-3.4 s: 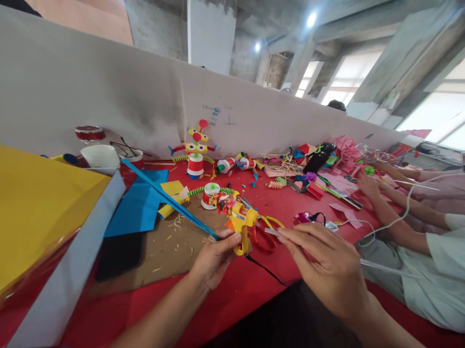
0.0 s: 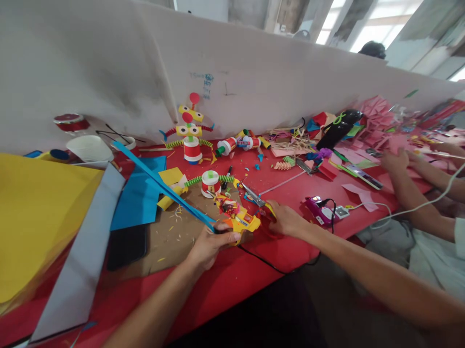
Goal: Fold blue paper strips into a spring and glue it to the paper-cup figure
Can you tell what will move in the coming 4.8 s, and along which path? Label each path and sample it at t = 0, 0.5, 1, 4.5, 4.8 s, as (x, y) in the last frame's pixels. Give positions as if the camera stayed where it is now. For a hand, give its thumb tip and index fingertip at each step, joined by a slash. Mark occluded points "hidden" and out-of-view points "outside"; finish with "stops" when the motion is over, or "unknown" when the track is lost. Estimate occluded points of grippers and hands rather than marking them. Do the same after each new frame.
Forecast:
yellow hot glue gun: (239, 217) (240, 219) (247, 222) (245, 226) (235, 216)
scissors with red and yellow handles: (263, 206) (282, 211) (340, 226) hidden (287, 213)
long blue paper strip: (164, 187) (174, 186) (183, 185) (169, 188) (168, 196)
left hand: (242, 235)/(233, 233) (242, 236)/(232, 237) (246, 241)/(238, 239) (249, 243)/(238, 240) (238, 236)/(237, 233)

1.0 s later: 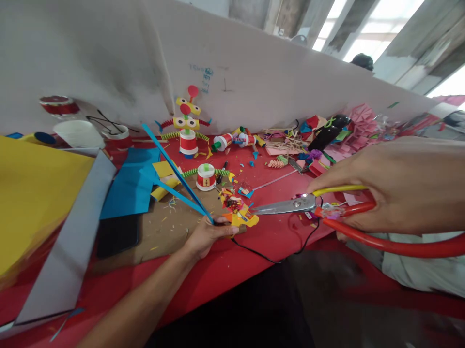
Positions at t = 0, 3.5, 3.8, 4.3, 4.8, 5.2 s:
yellow hot glue gun: (240, 213) (239, 216) (229, 206) (225, 212) (232, 212) (232, 212)
scissors with red and yellow handles: (323, 205) hidden (278, 206) (265, 207) (263, 206) (261, 206)
long blue paper strip: (178, 174) (165, 177) (164, 184) (179, 190) (158, 187) (153, 188)
left hand: (238, 230)/(231, 229) (241, 232)/(231, 230) (232, 224)/(230, 222) (228, 226)/(227, 222) (237, 229)/(220, 225) (239, 227)/(224, 226)

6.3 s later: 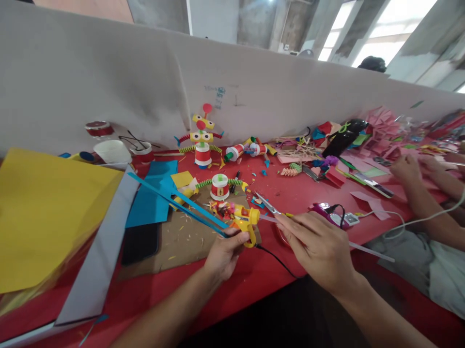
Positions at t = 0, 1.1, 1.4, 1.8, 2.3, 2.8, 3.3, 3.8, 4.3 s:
yellow hot glue gun: (242, 217) (253, 222) (249, 221) (248, 220) (248, 222) (249, 221) (243, 217) (245, 216) (248, 218)
long translucent glue stick: (327, 238) (327, 244) (326, 245) (332, 214) (374, 200) (365, 174) (275, 172) (269, 179) (269, 179)
scissors with red and yellow handles: (278, 214) (278, 214) (278, 214) (278, 214) (278, 214) (278, 214) (278, 214) (281, 217) (350, 223)
long blue paper strip: (179, 205) (166, 204) (160, 204) (163, 201) (164, 198) (163, 197) (162, 197) (174, 195) (182, 189)
left hand: (250, 234)/(242, 232) (259, 242)/(246, 243) (255, 239)/(241, 241) (255, 237)/(239, 240) (257, 238)/(242, 244) (256, 238)/(241, 243) (253, 234)/(240, 236) (252, 233)/(243, 232) (255, 234)/(249, 230)
right hand: (288, 228)/(275, 217) (289, 234)/(288, 241) (290, 233)/(283, 239) (314, 218)/(294, 205) (286, 229)/(284, 231) (293, 202)/(291, 208) (269, 191)/(264, 194) (294, 233)/(283, 213) (361, 237)/(337, 206)

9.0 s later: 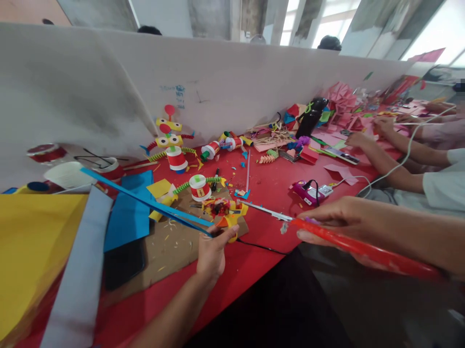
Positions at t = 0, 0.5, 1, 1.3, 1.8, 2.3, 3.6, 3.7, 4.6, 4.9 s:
long translucent glue stick: (248, 171) (248, 171) (248, 171) (248, 171) (248, 171) (254, 161) (293, 208) (294, 216) (285, 215) (277, 208)
scissors with red and yellow handles: hidden (270, 177) (248, 189) (240, 191) (242, 190) stops
long blue paper strip: (147, 202) (149, 209) (152, 211) (148, 212) (149, 213) (149, 212) (142, 214) (144, 215) (143, 220) (142, 219)
left hand: (237, 227)/(230, 226) (234, 227)/(226, 231) stops

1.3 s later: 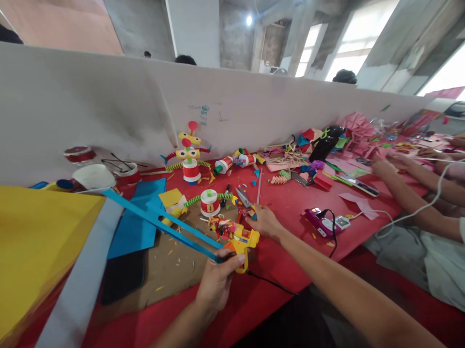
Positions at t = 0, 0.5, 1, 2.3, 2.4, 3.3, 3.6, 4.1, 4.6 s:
long translucent glue stick: (259, 186) (259, 186) (268, 182) (316, 248) (317, 258) (305, 254) (297, 244) (282, 252) (292, 249)
long blue paper strip: (161, 224) (161, 226) (162, 224) (154, 226) (157, 227) (154, 232) (153, 231) (154, 229) (157, 228)
right hand: (248, 217)/(252, 209) (254, 215)/(257, 209) (265, 189)/(264, 195) (263, 237)/(264, 231) (263, 240)/(263, 233) (261, 238)/(261, 235) (260, 233)/(257, 244) (246, 255)/(243, 232) (249, 249)/(243, 225)

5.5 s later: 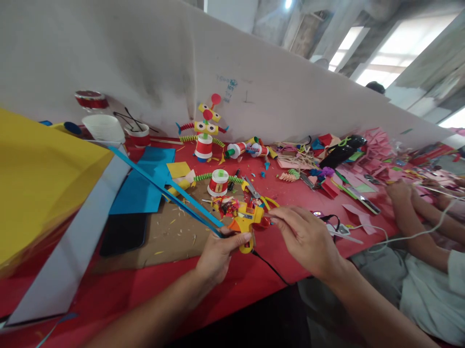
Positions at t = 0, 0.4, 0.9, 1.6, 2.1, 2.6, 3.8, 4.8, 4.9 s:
yellow hot glue gun: (243, 216) (245, 215) (292, 198) (311, 237) (277, 255) (262, 253) (258, 242) (263, 230) (264, 229)
long translucent glue stick: (312, 235) (309, 240) (347, 241) (364, 266) (349, 295) (335, 285) (335, 268) (336, 227) (337, 228)
long blue paper strip: (166, 192) (164, 193) (158, 174) (246, 204) (237, 230) (239, 233) (243, 230) stops
left hand: (252, 235)/(243, 233) (251, 233)/(245, 231) (228, 212)/(232, 203) (204, 241)/(198, 262) (203, 246)/(207, 244) (213, 251)/(214, 245) (211, 255)/(214, 249) stops
right hand: (280, 220)/(268, 215) (250, 245)/(248, 227) (280, 201)/(272, 200) (298, 251)/(297, 256) (271, 268)/(265, 267) (258, 264)/(256, 267) (256, 252)/(256, 255) (260, 238)/(267, 248) (260, 238)/(267, 249)

